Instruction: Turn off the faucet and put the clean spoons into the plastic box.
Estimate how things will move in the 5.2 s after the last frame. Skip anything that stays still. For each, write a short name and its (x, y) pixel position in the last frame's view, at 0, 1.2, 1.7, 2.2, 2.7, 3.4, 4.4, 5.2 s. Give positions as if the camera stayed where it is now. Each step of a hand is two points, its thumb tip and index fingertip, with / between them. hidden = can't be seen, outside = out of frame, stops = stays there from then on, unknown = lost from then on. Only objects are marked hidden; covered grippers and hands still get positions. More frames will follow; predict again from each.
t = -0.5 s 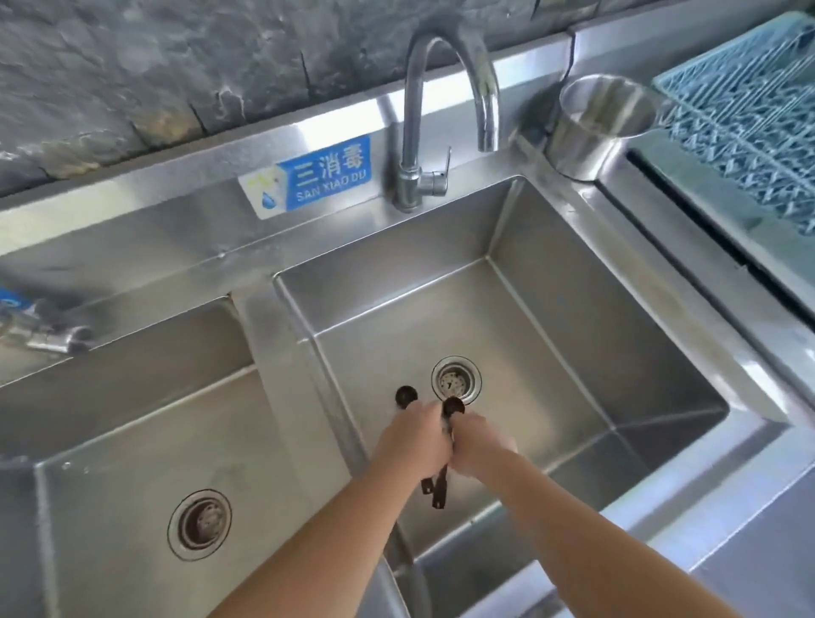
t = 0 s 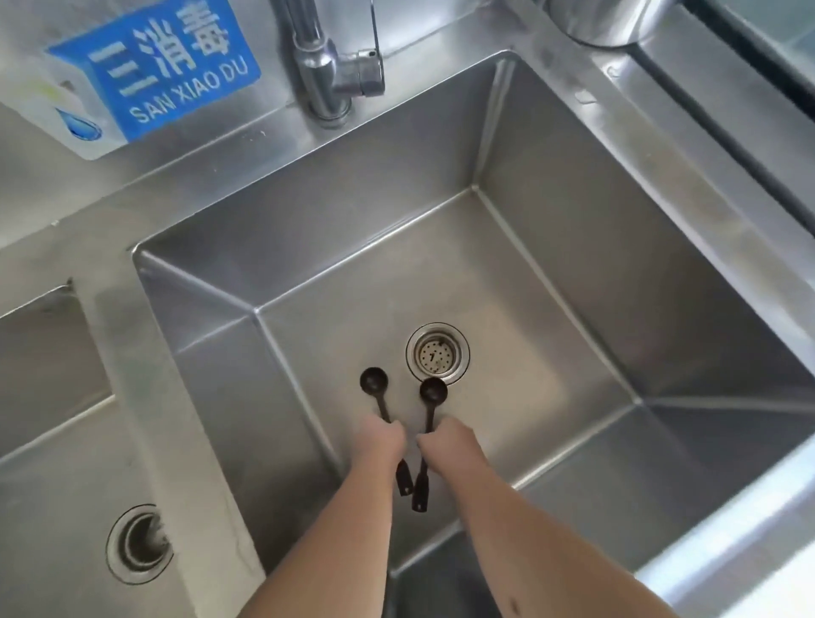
dark brown long-handled spoon: (388, 431) (278, 462) (317, 550) outside hidden hidden hidden hidden
dark brown long-handled spoon: (427, 445) (433, 461) (451, 550) outside hidden hidden hidden hidden
left hand: (394, 425)/(391, 424) (270, 428)/(302, 413) (321, 518)/(320, 511) outside unknown
right hand: (422, 439)/(425, 441) (425, 401)/(381, 420) (451, 512)/(462, 532) outside unknown

